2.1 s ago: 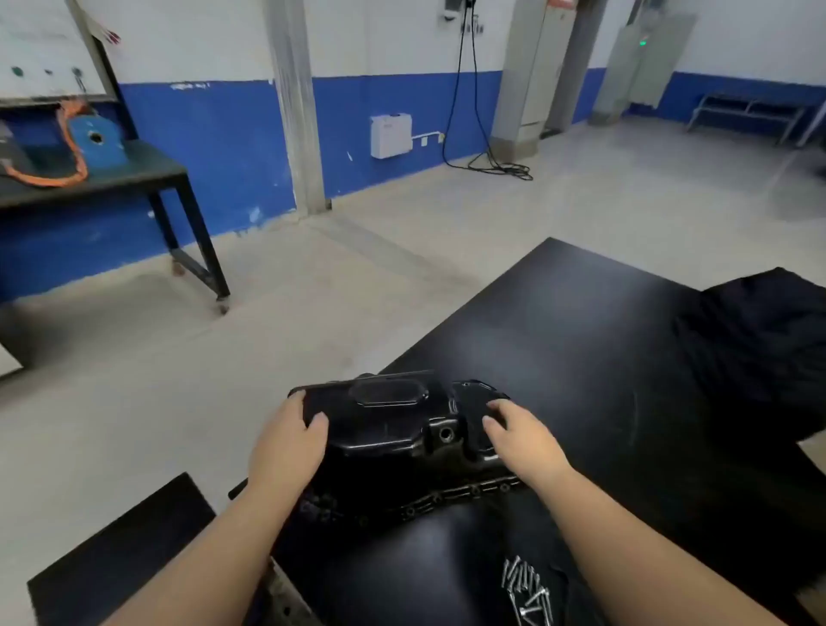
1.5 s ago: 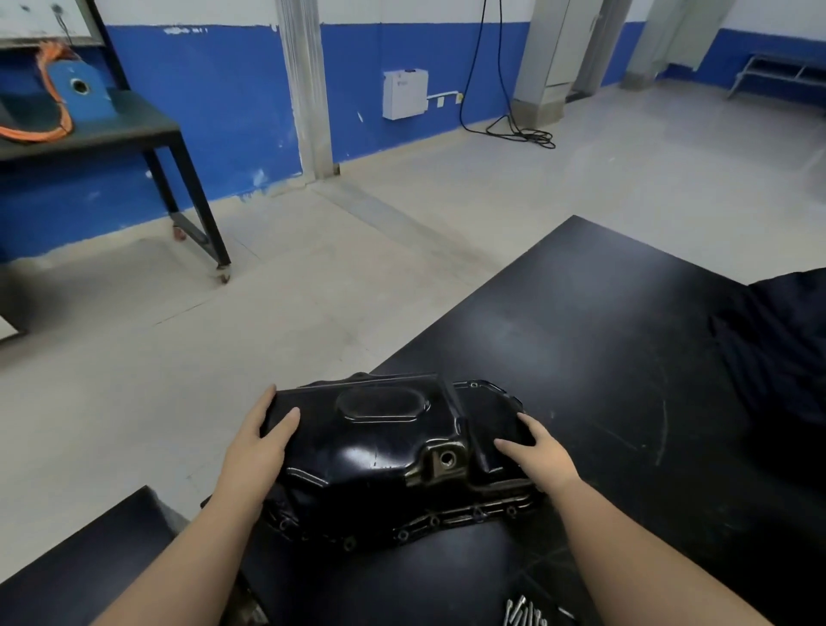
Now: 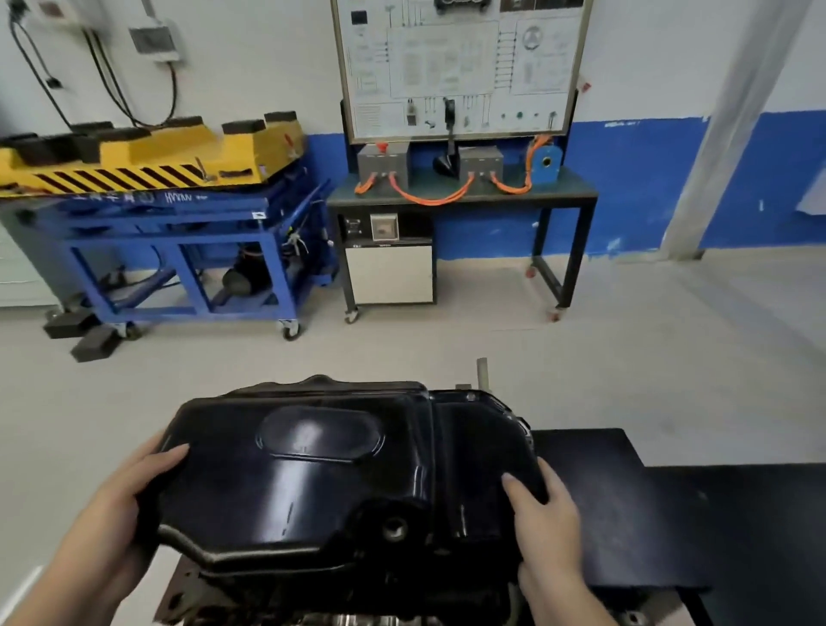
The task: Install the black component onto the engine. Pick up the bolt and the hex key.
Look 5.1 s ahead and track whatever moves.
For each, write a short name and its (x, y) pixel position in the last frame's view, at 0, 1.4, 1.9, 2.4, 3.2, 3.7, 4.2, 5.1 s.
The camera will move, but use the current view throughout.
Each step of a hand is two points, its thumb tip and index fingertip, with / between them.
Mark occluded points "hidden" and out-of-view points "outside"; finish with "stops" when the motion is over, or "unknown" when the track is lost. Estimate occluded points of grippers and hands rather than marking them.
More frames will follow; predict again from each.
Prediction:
black oil pan: (342, 484) (295, 484) (297, 483) hidden hidden hidden (345, 479) (345, 479)
right hand: (501, 477)/(522, 454) (445, 482)/(481, 454) (445, 483)/(481, 455) unknown

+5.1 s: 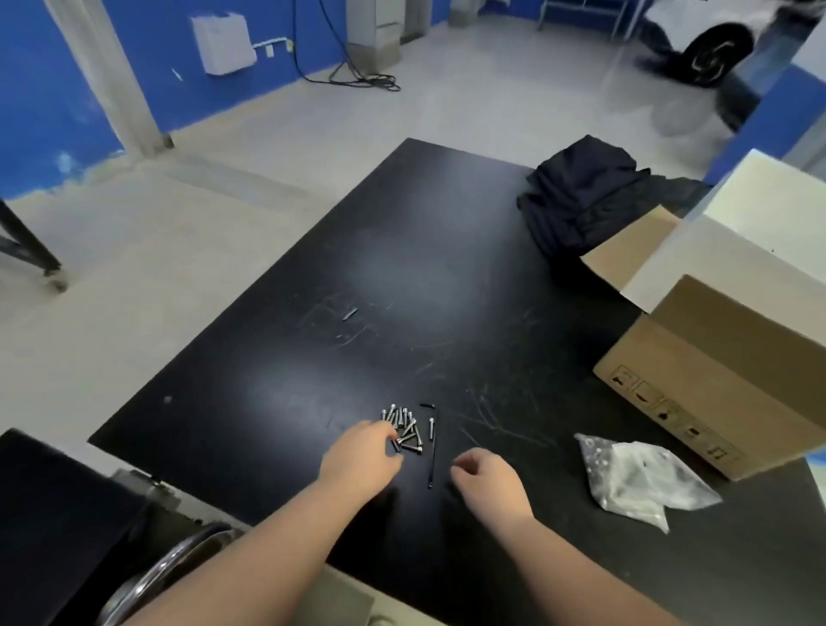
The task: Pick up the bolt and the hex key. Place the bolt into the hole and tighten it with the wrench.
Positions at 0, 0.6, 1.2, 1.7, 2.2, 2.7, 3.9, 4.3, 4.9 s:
black hex key: (434, 445) (448, 426) (462, 419) (450, 422) (416, 442) (457, 439) (172, 499) hidden hidden
silver bolt: hidden hidden (391, 445) (380, 450) (361, 462) hidden hidden hidden hidden
left hand: (401, 448)/(400, 428) (406, 451)/(402, 434) (378, 447)/(381, 439) (377, 461)/(385, 455) (367, 464)/(364, 464) (401, 435)/(401, 434) (151, 537)/(164, 539) unknown
right hand: (453, 469)/(449, 464) (452, 454)/(461, 456) (467, 452)/(471, 455) (442, 417)/(435, 431) (419, 446)/(423, 445) (449, 446)/(451, 452) (142, 539)/(118, 556) unknown

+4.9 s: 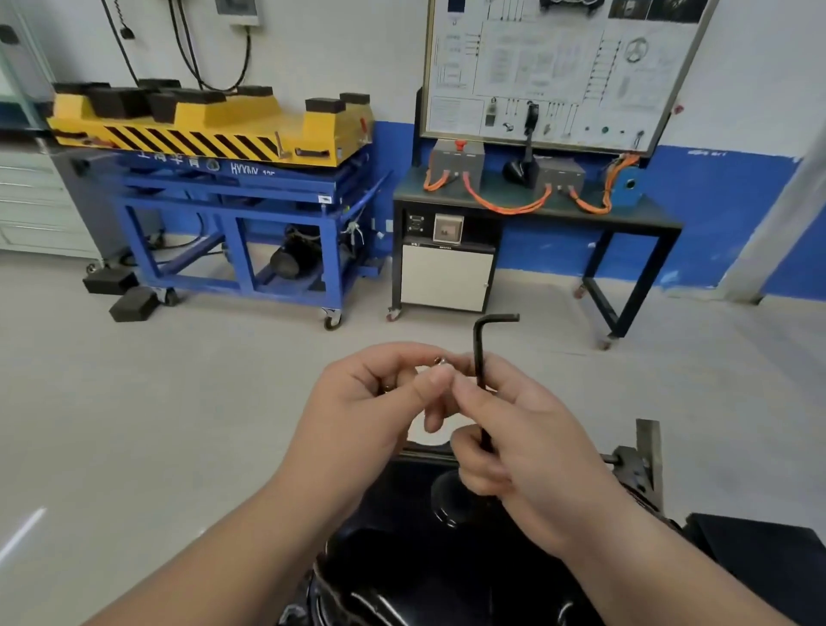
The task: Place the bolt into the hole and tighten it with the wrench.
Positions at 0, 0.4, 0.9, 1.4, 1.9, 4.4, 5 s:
black hex key: (480, 368) (478, 324) (444, 367) (427, 384) (441, 392) (441, 433) (442, 433)
silver bolt: (440, 364) (396, 377) (404, 420) (388, 436) (351, 432) (348, 451) (390, 425)
left hand: (465, 373)/(465, 364) (399, 372)/(403, 370) (412, 423)/(416, 414) (391, 441)/(399, 433) (350, 431)/(357, 436) (349, 443)/(358, 450) (400, 429)/(397, 422)
right hand: (446, 376)/(430, 380) (470, 308)/(454, 327) (442, 361)/(429, 363) (430, 382)/(416, 386) (436, 389)/(443, 404) (432, 452)/(441, 449) (432, 452)/(440, 449)

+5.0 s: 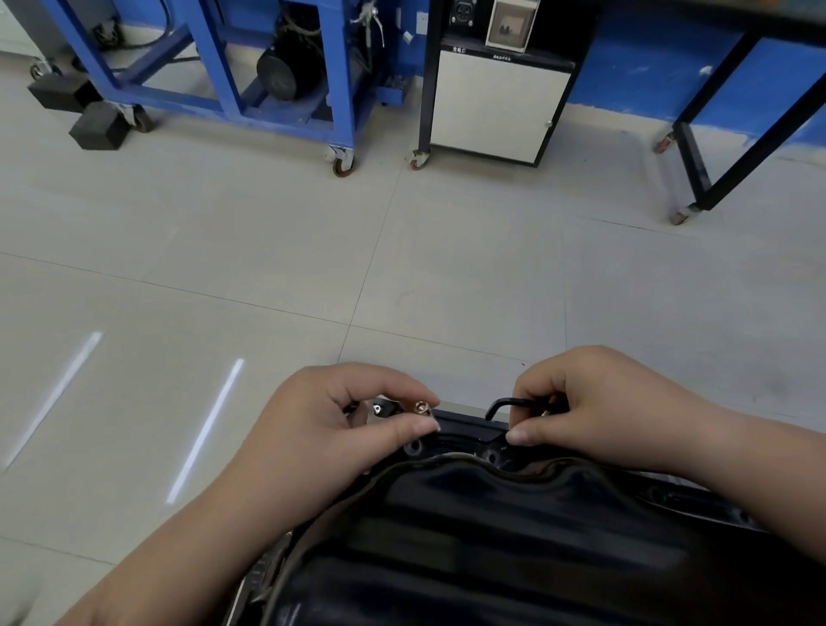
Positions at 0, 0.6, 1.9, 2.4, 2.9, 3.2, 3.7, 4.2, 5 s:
black hex key: (520, 404) (525, 396) (528, 393) (525, 392) (526, 393) (537, 378) (615, 379) (572, 399) (562, 409)
silver bolt: (425, 412) (496, 440) (478, 421) (466, 412) (497, 446) stops
left hand: (448, 426)/(441, 404) (505, 452)/(530, 431) (487, 435)/(503, 424) (476, 431)/(497, 407) (503, 455)/(521, 447) (499, 459)/(522, 448) (499, 462)/(520, 451) (496, 454)/(511, 446) (501, 451)/(517, 457)
right hand: (497, 436)/(516, 437) (499, 431)/(522, 436) (504, 434)/(515, 437) (503, 433)/(519, 439) (499, 430)/(513, 434) (505, 391)/(523, 418) (625, 378)/(543, 369) (567, 385)/(548, 415) (553, 412)/(523, 423)

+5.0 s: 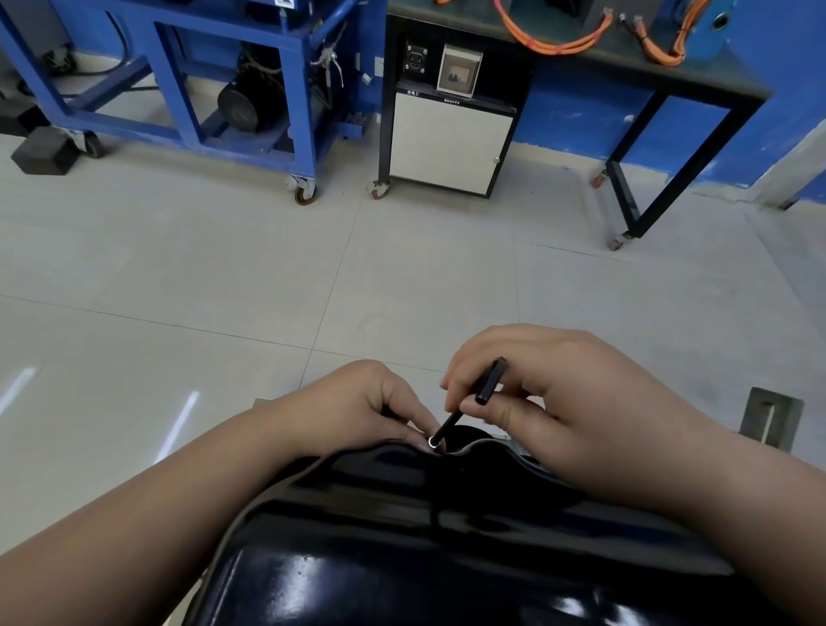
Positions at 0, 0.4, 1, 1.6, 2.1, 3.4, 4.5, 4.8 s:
black hex key: (471, 398) (474, 388) (473, 383) (447, 379) (456, 391) (469, 386) (463, 379) (469, 377)
left hand: (437, 447)/(446, 447) (434, 449)/(444, 443) (437, 449)/(455, 443) (435, 449)/(433, 451) (434, 445)/(424, 447) (445, 450)/(454, 450) (453, 441)/(450, 443) (464, 442)/(459, 447)
right hand: (462, 399)/(443, 412) (442, 427)/(429, 411) (454, 424)/(430, 428) (441, 425)/(412, 410) (432, 432)/(434, 407) (423, 435)/(429, 415) (425, 431)/(440, 410) (441, 418)/(425, 419)

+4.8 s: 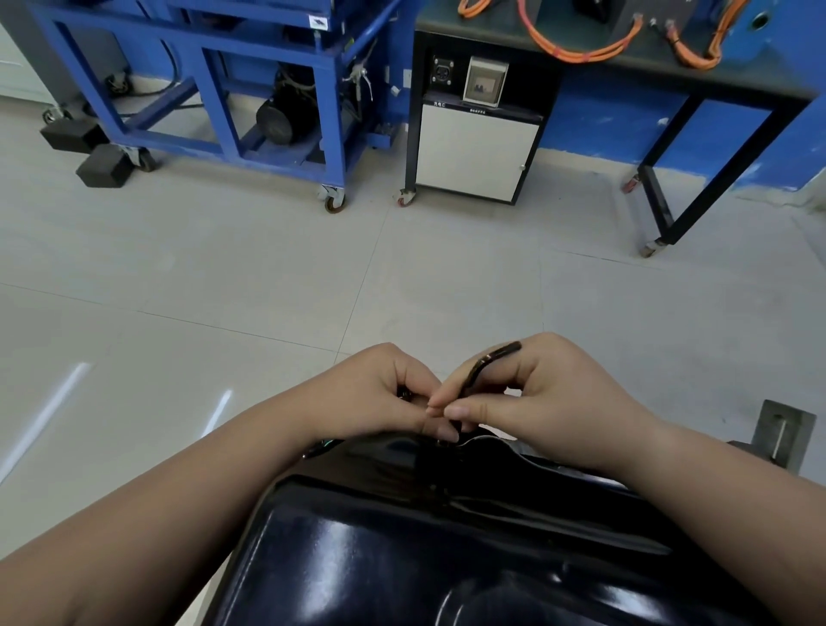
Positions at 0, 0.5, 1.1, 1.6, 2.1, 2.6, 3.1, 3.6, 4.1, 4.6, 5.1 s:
black hex key: (471, 378) (465, 389) (472, 395) (476, 392) (470, 384) (469, 382) (462, 382) (469, 381) (462, 382) stops
left hand: (466, 437)/(459, 440) (464, 441)/(443, 442) (459, 440)/(454, 434) (458, 437)/(448, 434) (457, 435)/(449, 439) (461, 438)/(448, 438) (451, 433)/(443, 437) (457, 431)/(441, 434) (454, 430)/(428, 432) (456, 433)/(416, 427) (455, 429)/(416, 420)
right hand: (445, 414)/(430, 414) (446, 423)/(425, 413) (431, 437)/(449, 425) (437, 434)/(437, 423) (441, 429)/(430, 423) (442, 418)/(430, 416) (445, 412)/(428, 407) (448, 414)/(423, 408) (446, 418)/(425, 412) (442, 418)/(419, 401) (440, 412)/(416, 399)

